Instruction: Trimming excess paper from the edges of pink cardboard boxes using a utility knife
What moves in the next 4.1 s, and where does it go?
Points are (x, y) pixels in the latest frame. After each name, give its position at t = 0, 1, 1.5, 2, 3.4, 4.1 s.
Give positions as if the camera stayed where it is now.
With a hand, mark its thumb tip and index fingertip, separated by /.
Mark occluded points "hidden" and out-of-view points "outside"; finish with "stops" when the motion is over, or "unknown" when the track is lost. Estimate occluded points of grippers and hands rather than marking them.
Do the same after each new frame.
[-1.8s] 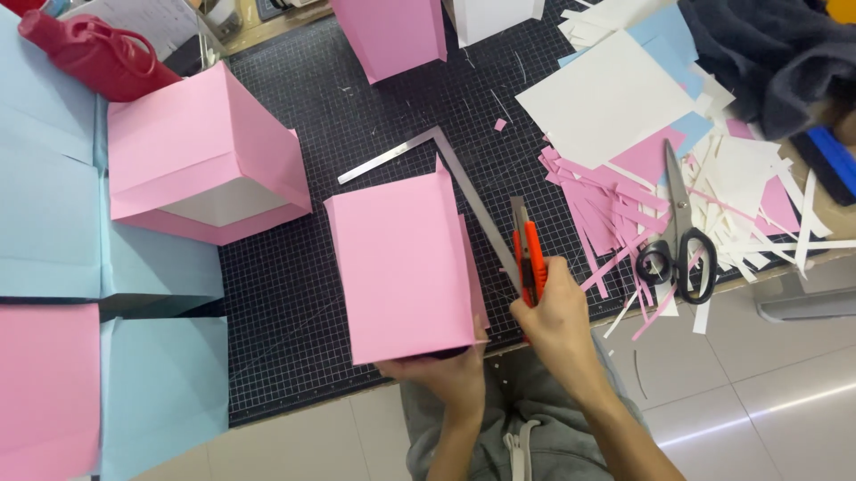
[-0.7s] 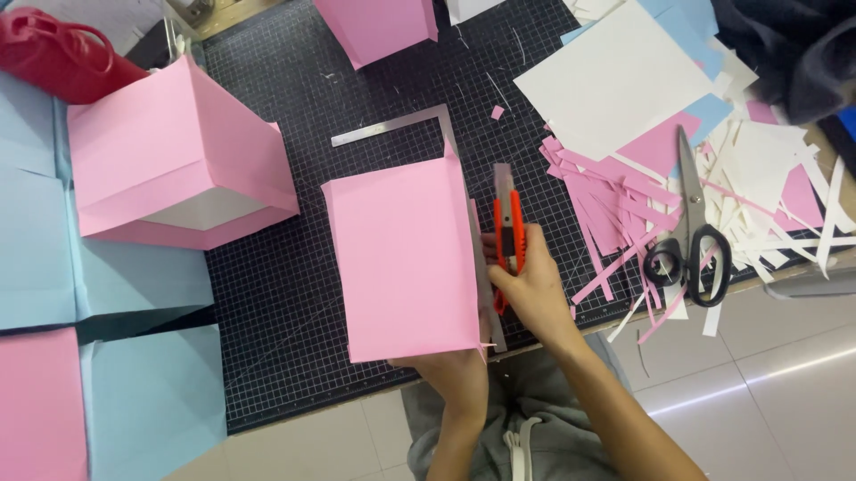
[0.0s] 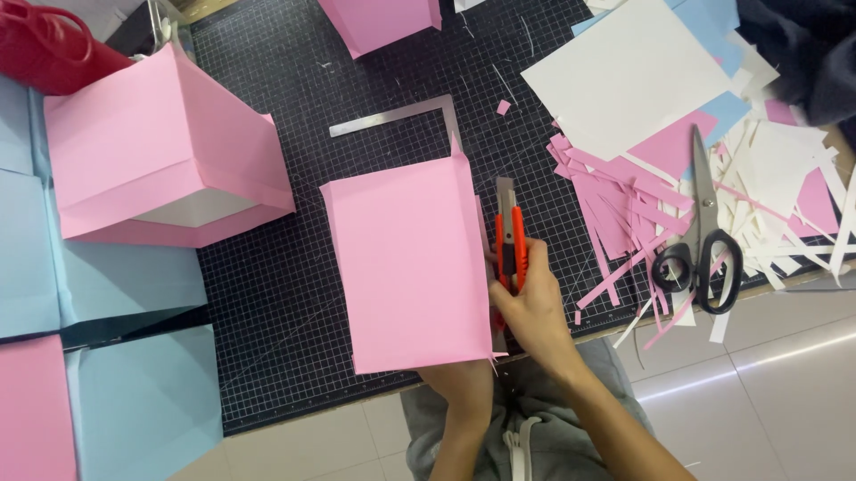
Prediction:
pink cardboard box: (409, 265) (410, 258) (406, 261) (400, 267) (380, 317) (408, 277)
orange utility knife: (510, 244) (532, 298) (543, 326) (612, 282) (482, 283) (510, 249)
L-shaped metal ruler: (453, 136) (451, 127) (451, 127) (451, 127) (457, 174) (463, 148)
left hand: (471, 306)/(454, 299) (475, 315)/(467, 307) (482, 316)/(422, 306) (484, 326)/(358, 359) (452, 354)/(345, 365) (480, 325)/(379, 333)
right hand: (489, 286)/(506, 245) (491, 274)/(482, 228) (558, 357)/(535, 316) (572, 308)/(593, 303) (469, 322)/(477, 291) (495, 273)/(511, 234)

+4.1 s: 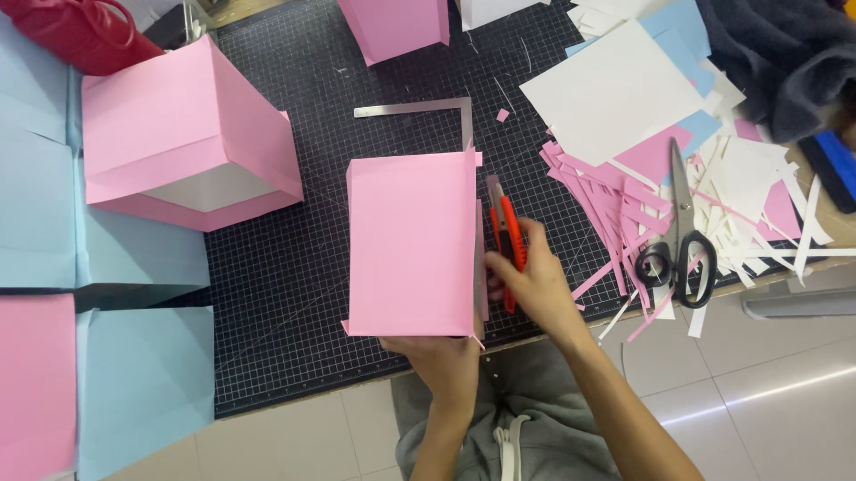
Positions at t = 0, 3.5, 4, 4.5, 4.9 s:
pink cardboard box: (413, 246) outside stops
pink cardboard box: (190, 136) (313, 234) (352, 250) (370, 209) (370, 235)
orange utility knife: (506, 238) hidden (489, 235) (488, 150) (536, 203)
L-shaped metal ruler: (467, 140) (489, 200) (489, 200) (489, 200) (500, 172)
left hand: (474, 310)/(379, 312) (357, 247)/(357, 257) (328, 334)/(265, 300) (344, 308)/(264, 223) (389, 323)/(280, 264)

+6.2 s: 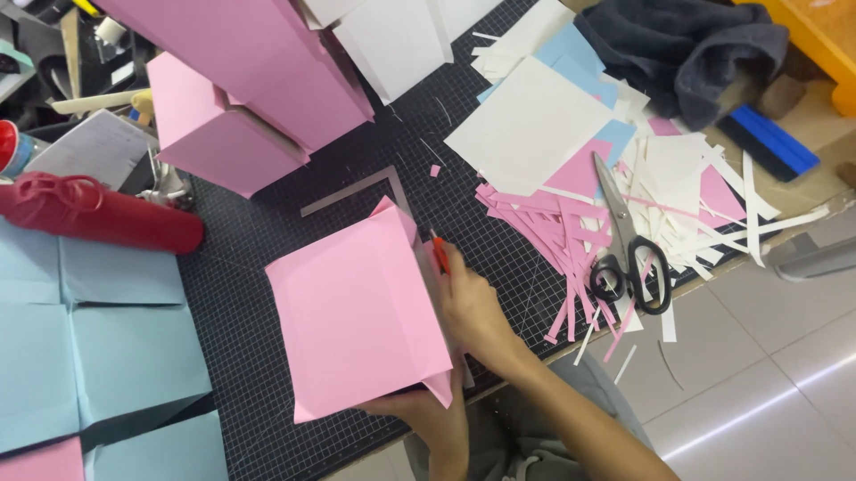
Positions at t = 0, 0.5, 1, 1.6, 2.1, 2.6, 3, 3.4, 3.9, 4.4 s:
pink cardboard box: (358, 313) (358, 314) (357, 313) (345, 326) (340, 357) (337, 333) (346, 322) (352, 318) stops
orange utility knife: (440, 254) (441, 283) (475, 322) (484, 309) (472, 327) (435, 304) (435, 294) (433, 287) (451, 322) (469, 358)
L-shaped metal ruler: (401, 198) (401, 198) (401, 198) (434, 254) (429, 252) (397, 218) (392, 201) (383, 200) stops
pink paper strip: hidden (434, 259) (450, 296) (529, 228) stops
left hand: (458, 349)/(343, 388) (404, 367)/(370, 358) (458, 359)/(363, 397) (440, 411)/(312, 431) (425, 432)/(291, 445) (418, 375)/(323, 399) (429, 365)/(325, 395) (426, 365)/(348, 380) (434, 364)/(357, 376) (437, 368)/(333, 400)
right hand: (446, 274)/(445, 242) (442, 329)/(442, 276) (493, 352)/(471, 317) (459, 354)/(473, 320) (446, 364)/(456, 322) (430, 346)/(432, 325) (431, 331)/(430, 310) (435, 307)/(438, 279) (423, 333)/(411, 296) (483, 383)/(466, 353)

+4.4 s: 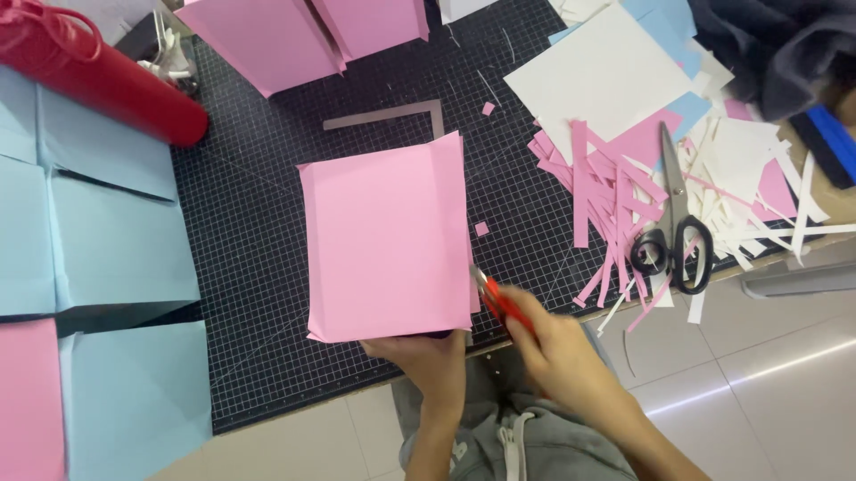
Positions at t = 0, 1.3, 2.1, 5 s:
pink cardboard box: (388, 240) (374, 248) (344, 251) hidden
orange utility knife: (500, 302) (513, 212) (512, 289) (512, 289)
L-shaped metal ruler: (437, 123) (437, 123) (479, 152) (574, 246)
black-handled scissors: (675, 214) (675, 214) (675, 214) (562, 336)
left hand: (465, 307)/(352, 322) (461, 320)/(339, 344) (429, 338)/(319, 328) unknown
right hand: (513, 327)/(496, 297) (493, 244)/(515, 217) (539, 246)/(541, 215) (552, 330)/(550, 283)

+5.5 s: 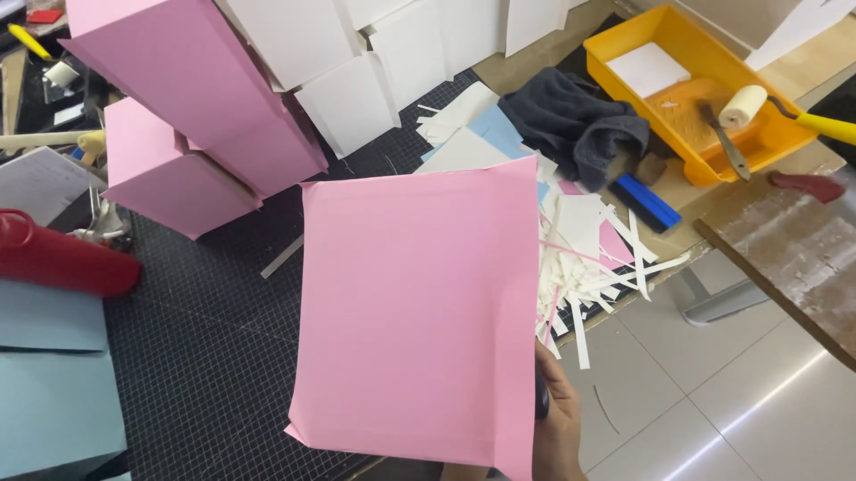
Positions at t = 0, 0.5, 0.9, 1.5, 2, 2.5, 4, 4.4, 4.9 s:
pink cardboard box: hidden hidden (210, 385) (211, 423) (240, 395) (261, 365) (265, 369) (272, 366) (259, 365)
orange utility knife: (405, 375) (405, 375) (405, 375) (405, 375) (405, 375) (405, 375) (337, 375) (385, 404) (420, 343)
L-shaped metal ruler: (281, 258) (281, 258) (281, 258) (349, 249) (310, 267) (294, 254) (279, 259) stops
black-handled scissors: (542, 394) (528, 290) (530, 274) stops
right hand: (522, 378)/(520, 336) (523, 328)/(531, 291) (428, 332)/(427, 308) (421, 316)/(426, 298) (343, 379)/(342, 327) (367, 390)/(340, 346) (375, 425)/(357, 361) (426, 416)/(407, 384) (423, 368)/(443, 355)

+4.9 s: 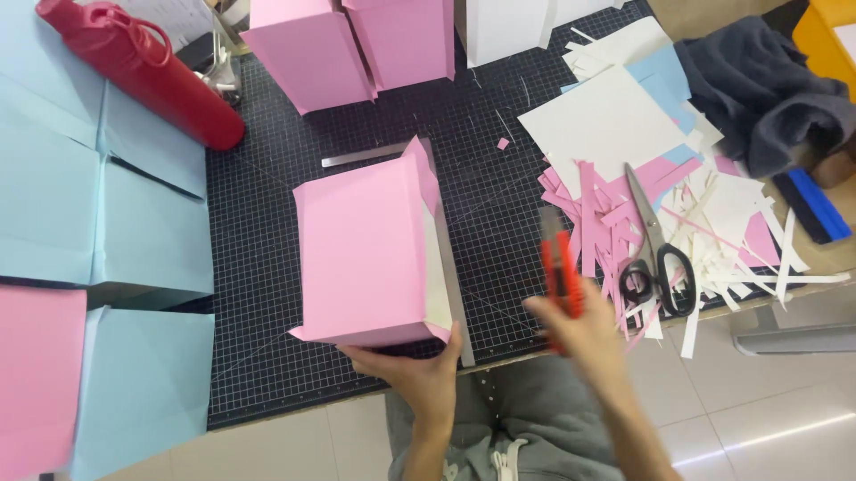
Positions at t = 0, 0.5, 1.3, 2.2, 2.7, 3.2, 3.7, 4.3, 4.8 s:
pink cardboard box: (369, 251) (374, 282) (356, 229) (375, 239) (420, 244) (415, 244) (418, 242) (419, 245) (407, 241)
orange utility knife: (559, 274) (556, 263) (468, 254) (481, 250) (505, 251) (515, 222) (500, 204) (536, 337) (577, 276)
L-shaped metal ruler: (439, 207) (475, 204) (444, 181) (446, 174) (473, 144) (481, 154) (478, 143) stops
left hand: (458, 324)/(337, 349) (406, 353)/(300, 304) (420, 312)/(315, 311) (444, 311)/(318, 309) (486, 306)/(375, 319) (488, 301)/(405, 289) (483, 299)/(420, 286) (489, 306)/(390, 307) (485, 321)/(373, 316)
right hand: (530, 302)/(551, 295) (508, 305)/(522, 272) (450, 298)/(456, 263) (465, 300)/(468, 266) (485, 293)/(496, 276) (494, 267)/(497, 250) (487, 244)/(493, 211) (540, 376)/(525, 334) (544, 300)/(560, 276)

